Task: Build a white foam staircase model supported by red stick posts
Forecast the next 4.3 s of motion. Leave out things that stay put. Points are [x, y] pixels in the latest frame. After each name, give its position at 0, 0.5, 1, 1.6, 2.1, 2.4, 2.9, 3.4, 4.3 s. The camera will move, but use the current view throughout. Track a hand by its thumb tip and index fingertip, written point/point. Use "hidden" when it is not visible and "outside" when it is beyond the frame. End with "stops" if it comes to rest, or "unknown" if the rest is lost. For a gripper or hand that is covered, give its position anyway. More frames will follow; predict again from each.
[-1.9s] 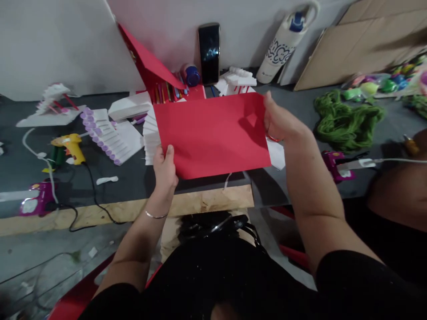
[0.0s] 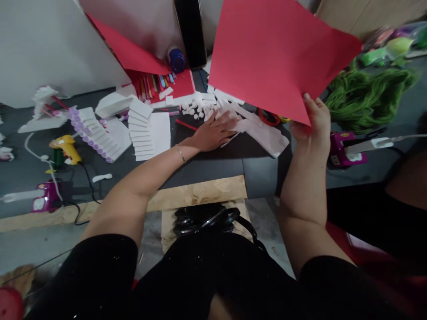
red paper sheet: [274, 55] [240, 104] [217, 139] [216, 140] [208, 149] [215, 153] [216, 152] [212, 144] [216, 137]
white foam strip: [227, 124] hidden hidden hidden [214, 101] stops
left hand: [226, 141]/[237, 133] [212, 146]/[216, 142] [164, 125]/[176, 136] [178, 159]/[174, 156] [183, 164]/[176, 158] [181, 168]/[168, 157] [186, 169]/[174, 156] [184, 160]/[171, 151] [199, 174]/[197, 176]

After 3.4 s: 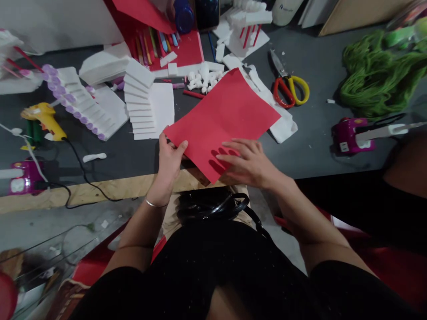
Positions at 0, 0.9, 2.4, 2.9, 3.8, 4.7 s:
red paper sheet: [222, 123] [228, 114] [224, 102] [222, 109] [235, 111] [238, 107]
left hand: [191, 139]/[173, 129] [208, 155]/[203, 158] [207, 157]/[197, 163] [215, 153]/[204, 159] [68, 140]/[56, 140] [175, 132]/[174, 134]
right hand: [226, 170]/[217, 158] [211, 145]/[200, 140] [210, 146]/[210, 161] [210, 144]/[212, 151] [210, 137]/[222, 143] [213, 129]/[218, 137]

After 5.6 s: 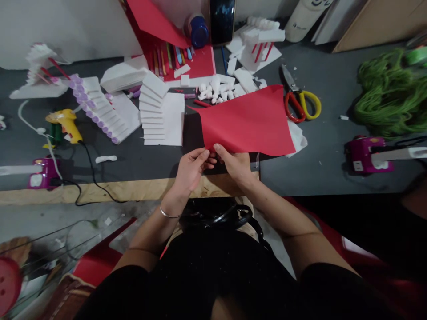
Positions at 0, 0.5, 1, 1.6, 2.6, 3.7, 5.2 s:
red paper sheet: [248, 124] [239, 118] [255, 136] [250, 143] [251, 149] [251, 147] [252, 146]
left hand: [216, 151]/[210, 152] [192, 154]/[190, 158] [190, 150]/[190, 151] [196, 133]/[192, 137] [206, 117]/[207, 122] [202, 118]/[204, 120] [201, 118]/[204, 120]
right hand: [212, 143]/[215, 151] [296, 125]/[260, 118] [333, 110]/[293, 130] [308, 136]/[301, 139] [213, 117]/[210, 120] [209, 115]/[208, 118] [210, 114]/[208, 118]

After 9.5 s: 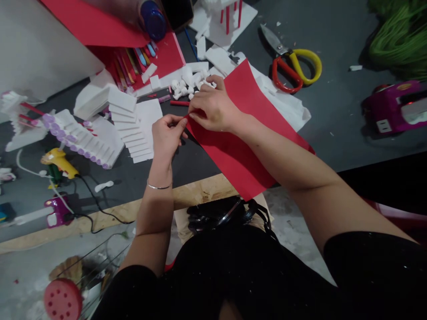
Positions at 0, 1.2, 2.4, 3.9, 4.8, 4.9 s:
red paper sheet: [247, 134] [247, 133] [244, 134] [213, 145] [210, 149] [210, 149]
left hand: [185, 121]/[185, 123] [188, 124]/[183, 125] [189, 117]/[190, 120] [178, 90]/[180, 103] [185, 93]/[179, 113] unknown
right hand: [191, 112]/[189, 118] [187, 116]/[187, 118] [193, 101]/[193, 105] [174, 86]/[186, 92] [181, 93]/[195, 95] [181, 93]/[195, 95]

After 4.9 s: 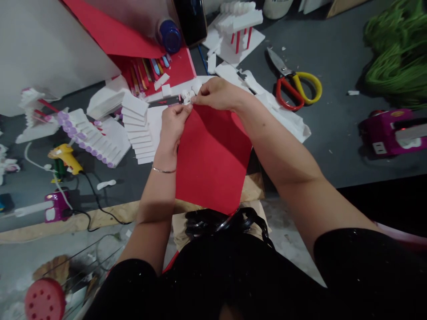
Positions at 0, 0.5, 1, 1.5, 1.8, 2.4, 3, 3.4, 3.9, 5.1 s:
red paper sheet: [213, 156] [213, 155] [212, 154] [205, 159] stops
right hand: [191, 102]/[204, 104] [194, 105]/[201, 105] [193, 101]/[202, 106] [198, 108]/[207, 112] [200, 113]/[206, 114] [197, 113]/[202, 113] [197, 118]/[201, 113] [196, 116]/[201, 112] [195, 117]/[202, 113] [200, 118]/[203, 116]

